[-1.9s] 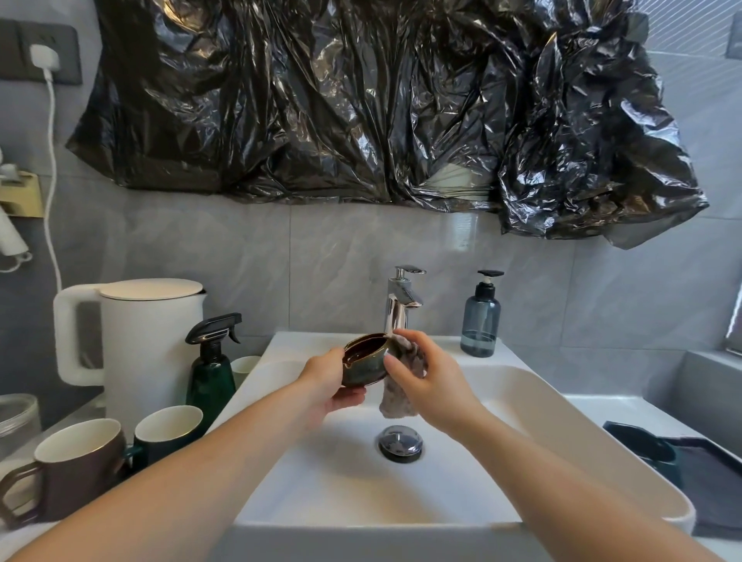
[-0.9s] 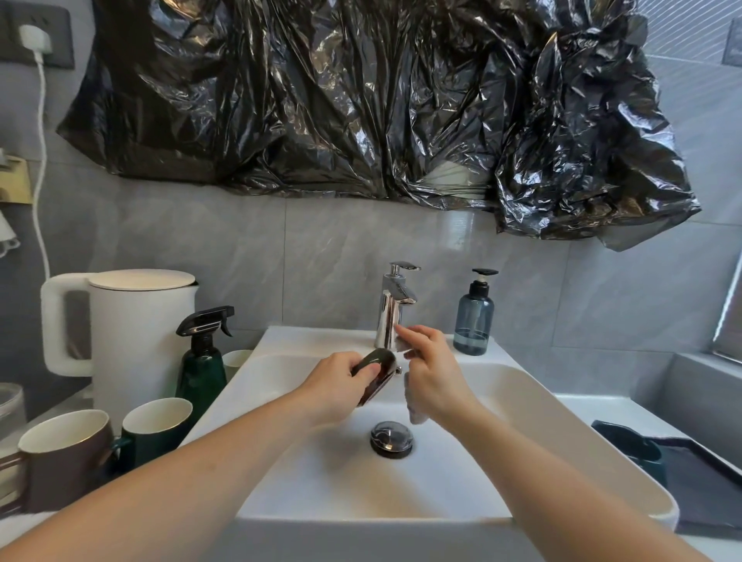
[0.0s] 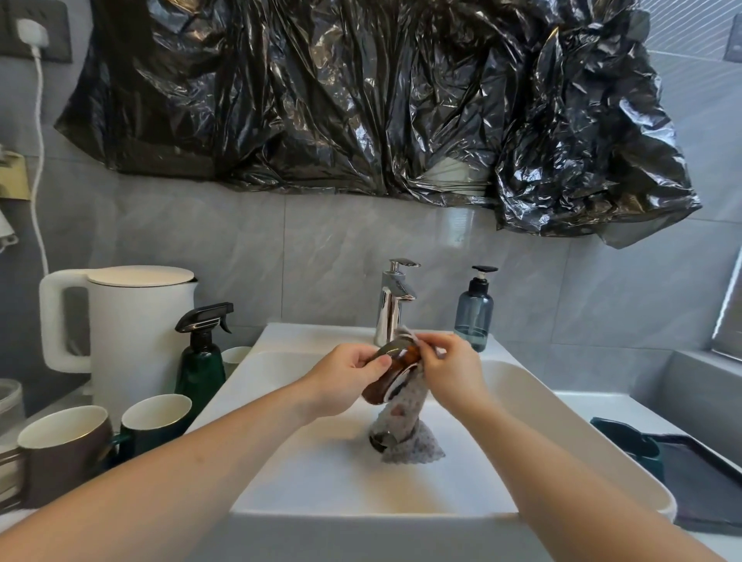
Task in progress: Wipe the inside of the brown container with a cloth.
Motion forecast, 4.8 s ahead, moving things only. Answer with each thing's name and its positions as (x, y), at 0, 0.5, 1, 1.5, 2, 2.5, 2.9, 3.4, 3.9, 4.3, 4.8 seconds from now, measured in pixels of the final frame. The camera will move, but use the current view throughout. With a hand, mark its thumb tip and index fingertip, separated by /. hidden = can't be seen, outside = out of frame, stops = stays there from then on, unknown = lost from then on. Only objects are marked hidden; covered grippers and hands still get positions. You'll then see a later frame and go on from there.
brown ceramic bowl: (391, 370) (379, 365) (380, 350) (363, 363) (377, 334) (341, 345) (360, 349) (370, 356) (381, 370) (380, 363) (385, 361)
gray patterned cloth: (405, 408) (400, 404) (399, 408) (395, 401) (378, 407) (379, 385) (384, 391) (393, 387) (409, 397) (395, 401) (395, 404)
left hand: (383, 359)/(387, 377) (374, 342)/(382, 365) (357, 328)/(380, 334) (359, 330)/(366, 334) (352, 312)/(370, 319) (325, 315)/(333, 327) (346, 320)/(359, 331) (360, 324)/(374, 332) (372, 328)/(381, 330) (396, 349)/(387, 325) (393, 362)/(384, 308)
right hand: (420, 338)/(406, 333) (410, 340)/(393, 320) (409, 352)/(391, 349) (388, 357)/(375, 333) (393, 367)/(373, 344) (386, 369)/(377, 328) (397, 344)/(390, 333) (407, 341)/(400, 339) (402, 339)/(394, 336) (406, 344)/(390, 348) (408, 347)/(393, 362)

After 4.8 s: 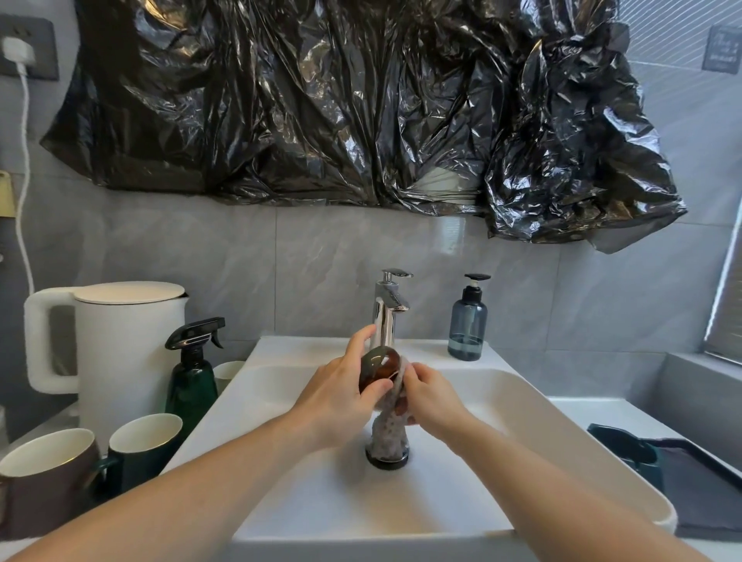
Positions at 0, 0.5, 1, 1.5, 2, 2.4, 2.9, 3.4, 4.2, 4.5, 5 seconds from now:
brown ceramic bowl: (380, 373) (380, 375) (387, 378) (367, 369) (389, 370) (390, 364) (379, 389) (375, 393) (356, 380) (358, 381) (352, 383)
gray patterned cloth: (391, 417) (393, 414) (407, 418) (393, 402) (424, 411) (414, 405) (414, 406) (399, 378) (385, 440) (386, 445) (402, 460)
left hand: (387, 374)/(378, 319) (391, 381)/(382, 316) (394, 398)/(397, 350) (366, 393)/(367, 377) (377, 399)/(386, 385) (388, 377)/(376, 334) (348, 371)/(351, 361) (356, 359)/(352, 375) (345, 343)/(344, 358) (349, 343)/(350, 359) (343, 343)/(345, 354)
right hand: (403, 358)/(388, 373) (401, 344)/(383, 353) (402, 348)/(382, 363) (378, 358)/(380, 332) (414, 339)/(387, 348) (414, 351)/(402, 341) (419, 341)/(401, 344) (377, 368)/(374, 348) (380, 389)/(352, 384) (369, 392)/(358, 392) (378, 400)/(349, 392)

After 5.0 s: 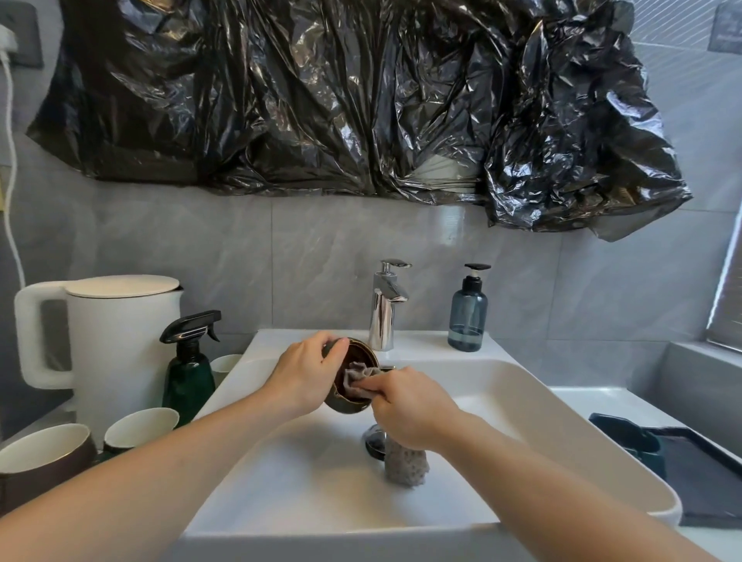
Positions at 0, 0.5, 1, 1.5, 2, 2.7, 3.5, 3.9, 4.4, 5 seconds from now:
brown ceramic bowl: (350, 375) (354, 371) (356, 377) (334, 372) (359, 387) (354, 359) (351, 345) (356, 346) (368, 368) (354, 355)
gray patterned cloth: (402, 452) (392, 451) (391, 452) (389, 384) (391, 371) (381, 356) (374, 338) (381, 340) (377, 334) (383, 330)
left hand: (341, 335)/(343, 346) (340, 332)/(343, 351) (349, 341)/(351, 353) (336, 340)/(327, 346) (370, 360)/(365, 356) (335, 326)/(341, 344) (329, 364)/(354, 367) (335, 366)/(352, 366) (353, 337)/(346, 341) (341, 356)/(336, 343)
right hand: (377, 392)/(348, 385) (379, 396)/(334, 387) (381, 395)/(336, 378) (414, 347)/(382, 330) (394, 353)/(387, 313) (389, 343)/(373, 324) (374, 342)/(370, 299) (393, 334)/(376, 301) (381, 333)/(377, 304) (394, 349)/(385, 304)

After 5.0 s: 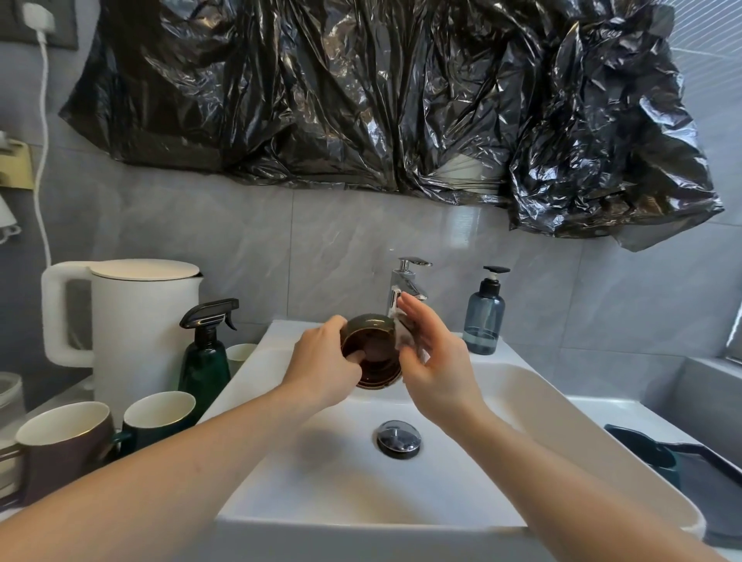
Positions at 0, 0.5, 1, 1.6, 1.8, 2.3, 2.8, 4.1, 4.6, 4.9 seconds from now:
brown ceramic bowl: (371, 351) (367, 355) (384, 378) (373, 357) (377, 363) (365, 372) (362, 368) (375, 377) (395, 370) (380, 353)
gray patterned cloth: (402, 328) (394, 351) (408, 350) (408, 379) (397, 354) (401, 385) (394, 380) (385, 358) (407, 352) (414, 373)
left hand: (358, 351)/(353, 338) (352, 343)/(366, 328) (383, 373)/(374, 340) (355, 362)/(359, 342) (352, 359)/(363, 342) (353, 354)/(368, 346) (365, 345)/(366, 337) (350, 371)/(362, 365) (372, 362)/(386, 350) (361, 343)/(363, 342)
right hand: (413, 347)/(405, 301) (407, 354)/(397, 315) (406, 354)/(390, 328) (413, 354)/(395, 325) (420, 364)/(384, 331) (403, 358)/(398, 322) (388, 355)/(383, 322) (401, 371)/(373, 327) (414, 365)/(395, 336) (413, 357)/(410, 368)

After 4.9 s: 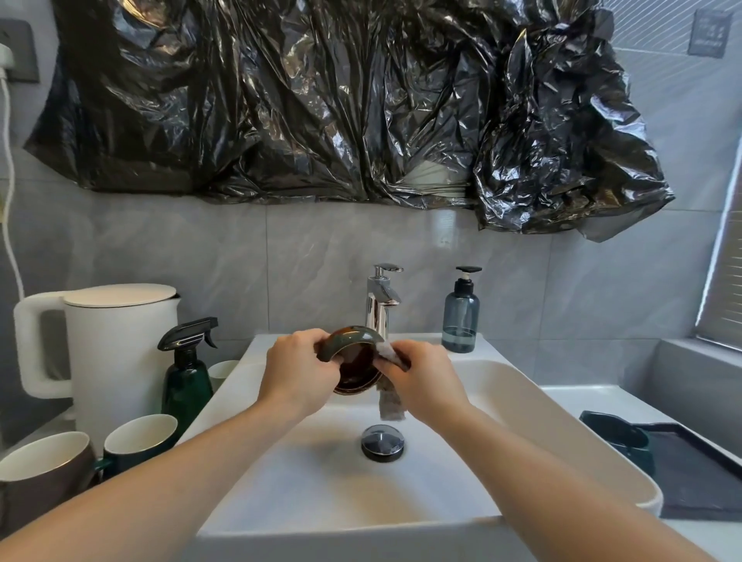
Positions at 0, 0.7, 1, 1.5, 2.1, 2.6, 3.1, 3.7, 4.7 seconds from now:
brown ceramic bowl: (352, 360) (356, 391) (369, 389) (465, 359) (723, 415) (707, 456) (731, 468) (731, 468) hidden
gray patterned cloth: (391, 377) (450, 423) (448, 424) (465, 431) (465, 431) (478, 431) (471, 421) (355, 392) (322, 343)
left hand: (338, 352)/(340, 350) (346, 370)/(342, 383) (358, 367)/(355, 381) (440, 329)/(437, 350) (456, 387)/(448, 388) (466, 430)/(457, 425) (442, 405)/(452, 409) (335, 371)/(332, 358) (301, 344)/(313, 340)
right hand: (390, 361)/(387, 372) (454, 391)/(443, 386) (453, 403)/(459, 402) (485, 322)/(472, 346) (740, 418)/(741, 425) (733, 468)/(733, 468) (660, 398)/(655, 376) (382, 394)/(390, 383) (344, 352)/(333, 349)

